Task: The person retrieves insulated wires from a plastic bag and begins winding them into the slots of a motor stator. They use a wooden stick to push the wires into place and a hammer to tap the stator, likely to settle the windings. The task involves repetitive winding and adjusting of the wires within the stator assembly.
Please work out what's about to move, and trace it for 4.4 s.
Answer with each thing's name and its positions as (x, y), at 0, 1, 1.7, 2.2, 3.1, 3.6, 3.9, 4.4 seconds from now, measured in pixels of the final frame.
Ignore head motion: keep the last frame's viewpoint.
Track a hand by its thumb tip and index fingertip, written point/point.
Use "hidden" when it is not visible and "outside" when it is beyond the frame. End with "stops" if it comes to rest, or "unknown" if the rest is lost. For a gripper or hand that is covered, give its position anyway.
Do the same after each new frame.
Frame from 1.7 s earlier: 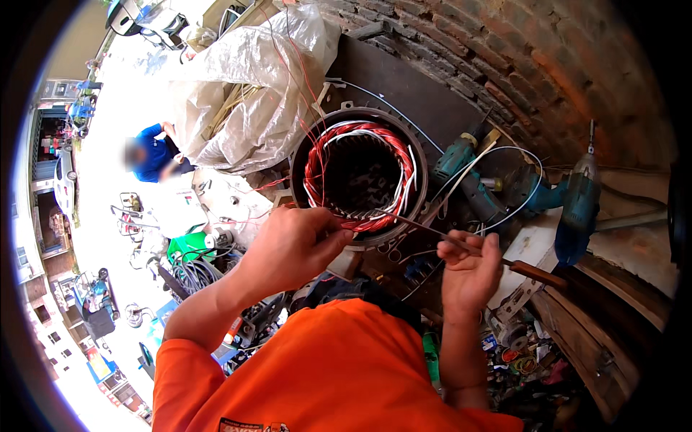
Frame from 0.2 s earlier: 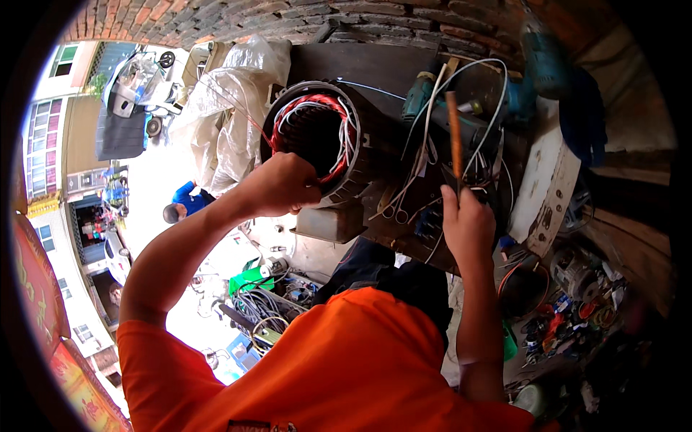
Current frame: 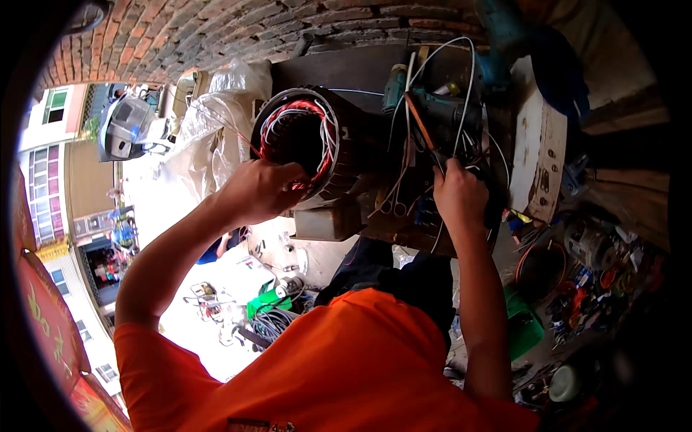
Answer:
long wooden-handled blade: (431, 149) (443, 135) stops
short white insulating sleeve: hidden hidden hidden hidden hidden hidden (297, 168) (294, 182)
thin red copper lead wire: hidden hidden hidden hidden hidden hidden (298, 174) (294, 204)
left hand: (295, 192)/(300, 183) (294, 158)/(308, 163) (299, 161)/(308, 160) (308, 167)/(309, 165) (308, 162)/(307, 155) (311, 170)/(316, 162) (294, 172)/(302, 166) (301, 193)/(303, 180)
right hand: (440, 167)/(448, 174) (342, 211)/(343, 207) (346, 204)/(349, 197) (346, 206)/(350, 199) (354, 225)/(363, 217) (367, 231)/(377, 219) (295, 164)/(305, 156) (300, 177)/(309, 176)

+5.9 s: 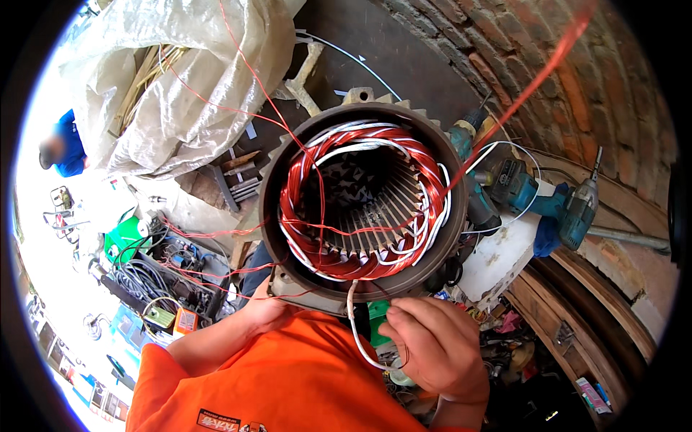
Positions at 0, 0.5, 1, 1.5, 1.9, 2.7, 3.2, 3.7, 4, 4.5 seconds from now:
short white insulating sleeve: (356, 329) (327, 331) (361, 328) (343, 340) (394, 316) (387, 300) (410, 292) (409, 289) (407, 293) (406, 293)
thin red copper lead wire: (404, 354) (372, 286) (395, 302) (377, 311) (360, 320) (357, 374) (365, 352) (367, 350) (368, 351) (394, 319)
left hand: (304, 289)/(304, 275) (307, 296)/(311, 296) (345, 376)/(350, 361) (322, 343)/(320, 330) (364, 361)/(375, 340) (321, 367)/(308, 362) (328, 353)/(321, 347) (326, 337)/(316, 343) (328, 337)/(318, 336) (288, 305)/(292, 302)
right hand: (387, 325)/(399, 309) (378, 321)/(380, 299) (399, 345)/(414, 331) (391, 357)/(396, 354) (447, 345)/(439, 328) (412, 397)/(432, 369) (416, 355)/(414, 349) (416, 360)/(411, 359) (416, 363)/(415, 364) (422, 351)/(433, 342)

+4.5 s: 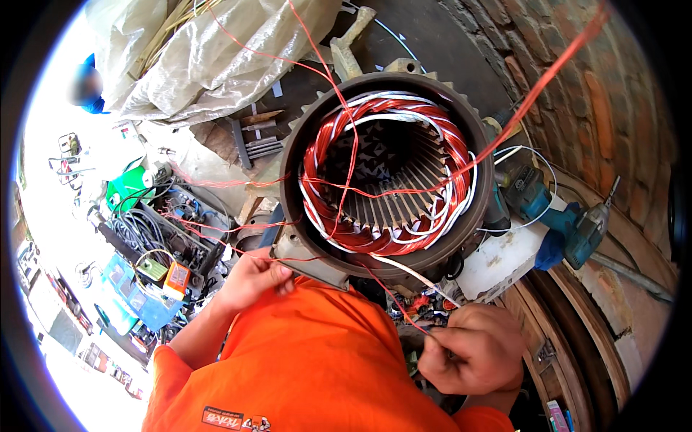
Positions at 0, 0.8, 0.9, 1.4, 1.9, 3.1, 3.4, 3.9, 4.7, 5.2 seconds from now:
short white insulating sleeve: (418, 276) (411, 259) (412, 259) (392, 257) hidden (394, 283) (369, 297) (357, 274) hidden hidden
thin red copper lead wire: (396, 302) (378, 273) (379, 272) hidden hidden hidden hidden (312, 214) (327, 230) (348, 219)
left hand: (287, 270)/(291, 268) (312, 242)/(323, 235) (309, 240)/(322, 236) (324, 246)/(329, 233) (328, 244)/(339, 238) (333, 242)/(337, 236) (330, 242)/(332, 235) (310, 239)/(309, 243) (303, 246)/(302, 252) (317, 245)/(312, 234)
right hand: (422, 339)/(436, 331) (397, 300)/(399, 286) (395, 295)/(398, 283) (388, 292)/(392, 278) (389, 278)/(397, 283) (429, 299)/(430, 288) (395, 294)/(377, 279) (394, 268)/(387, 256) (352, 273)/(355, 258) (343, 220)/(341, 219)

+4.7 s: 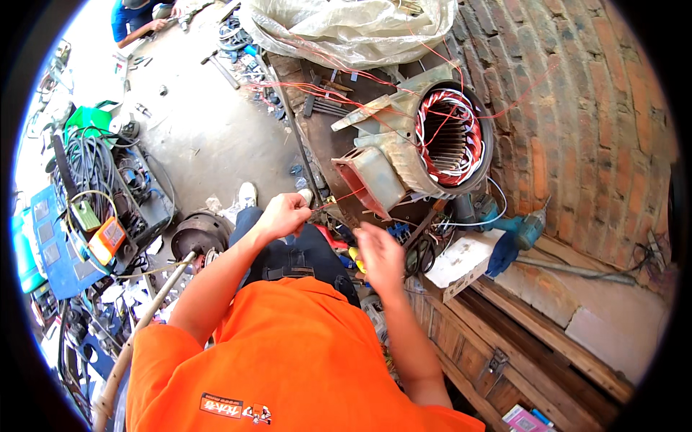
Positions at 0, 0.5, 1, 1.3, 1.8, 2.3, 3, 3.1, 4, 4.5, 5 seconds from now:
short white insulating sleeve: hidden hidden hidden (364, 213) hidden hidden hidden hidden (366, 190) (381, 188) (381, 192)
thin red copper lead wire: (335, 201) (365, 188) hidden hidden hidden hidden hidden hidden (335, 221) (348, 245) (349, 262)
left hand: (306, 212)/(301, 219) (337, 201)/(333, 193) (366, 195)/(369, 188) (341, 216)/(341, 202) (314, 233)/(314, 213) (325, 218)/(325, 203) (322, 223)/(314, 210) (324, 223)/(316, 210) (353, 203)/(352, 206) (366, 204)/(370, 204) (370, 204)/(372, 199)
right hand: (369, 228)/(365, 222) (348, 198)/(343, 199) (332, 217)/(337, 211) (315, 228)/(317, 217) (305, 241)/(306, 234) (295, 246)/(293, 241) (297, 249)/(293, 241) (296, 250)/(292, 244) (315, 241)/(307, 240) (317, 256)/(311, 257) (307, 265)/(305, 266)

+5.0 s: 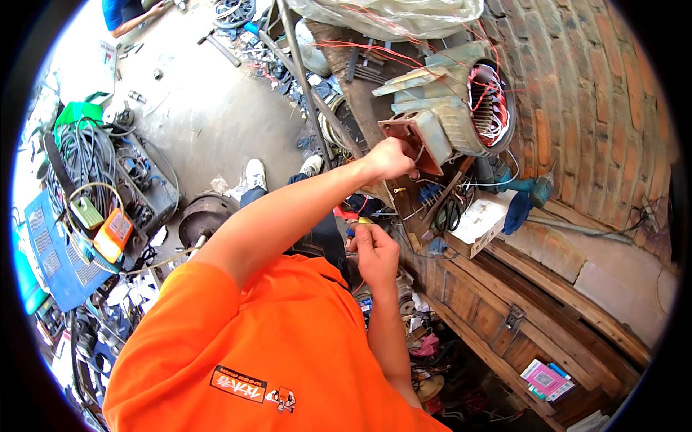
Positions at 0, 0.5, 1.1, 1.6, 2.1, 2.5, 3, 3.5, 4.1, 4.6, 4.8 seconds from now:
short white insulating sleeve: (418, 154) (404, 155) hidden hidden hidden hidden hidden hidden hidden hidden hidden
thin red copper lead wire: (396, 221) (393, 185) hidden hidden hidden hidden hidden hidden hidden hidden hidden
short white sleeve piece: hidden hidden (449, 146) (449, 146) (454, 131) (531, 125) (424, 225) (396, 193) (445, 173) (435, 157) (427, 160)
left hand: (410, 166)/(409, 162) (393, 164)/(398, 152) (376, 168)/(377, 150) (349, 176)/(350, 159) (356, 182)/(356, 164) (389, 170)/(393, 153) (477, 169)/(469, 163) (459, 143)/(456, 151) (455, 163)/(453, 160) (486, 104)/(495, 100) (468, 109)/(476, 109)
right hand: (359, 225)/(353, 228) (356, 230)/(357, 228) (423, 219)/(422, 215) (496, 173)/(498, 166) (499, 139)/(495, 134) (551, 165)/(550, 163) (511, 236)/(512, 229) (492, 195)/(504, 180) (503, 165)/(513, 165) (480, 144)/(491, 148) (477, 145)/(486, 148)

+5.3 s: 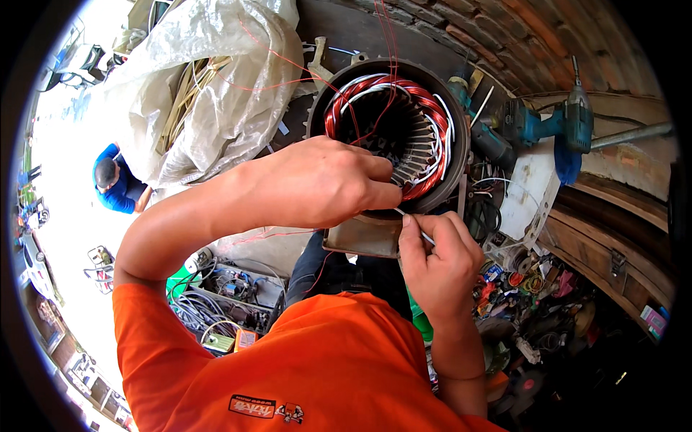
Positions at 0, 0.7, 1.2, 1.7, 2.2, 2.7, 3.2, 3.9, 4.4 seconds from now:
short white sleeve piece: (409, 217) (377, 221) (366, 211) (345, 231) (330, 243) hidden hidden (435, 194) (413, 141)
long white sleeving tube: (524, 191) (524, 191) (524, 191) (523, 282) (531, 286) (528, 264) (545, 244) (533, 201) (533, 201)
dark metal scissors: hidden hidden hidden hidden hidden (489, 238) (467, 298) (486, 285) (490, 287)
left hand: (356, 209)/(371, 199) (359, 192)/(379, 194) (359, 183)/(375, 186) (381, 310)/(395, 299) (387, 312)/(395, 312) (426, 309)/(420, 304) (456, 289)/(453, 281) (445, 241)/(437, 235) (415, 183)/(414, 176)
right hand: (408, 221)/(417, 224) (374, 255)/(366, 254) (365, 244)/(357, 243) (403, 299)/(410, 296) (501, 226)/(501, 221) (487, 251)/(492, 224) (463, 313)/(457, 292) (478, 297)/(477, 281) (481, 299)/(484, 281)

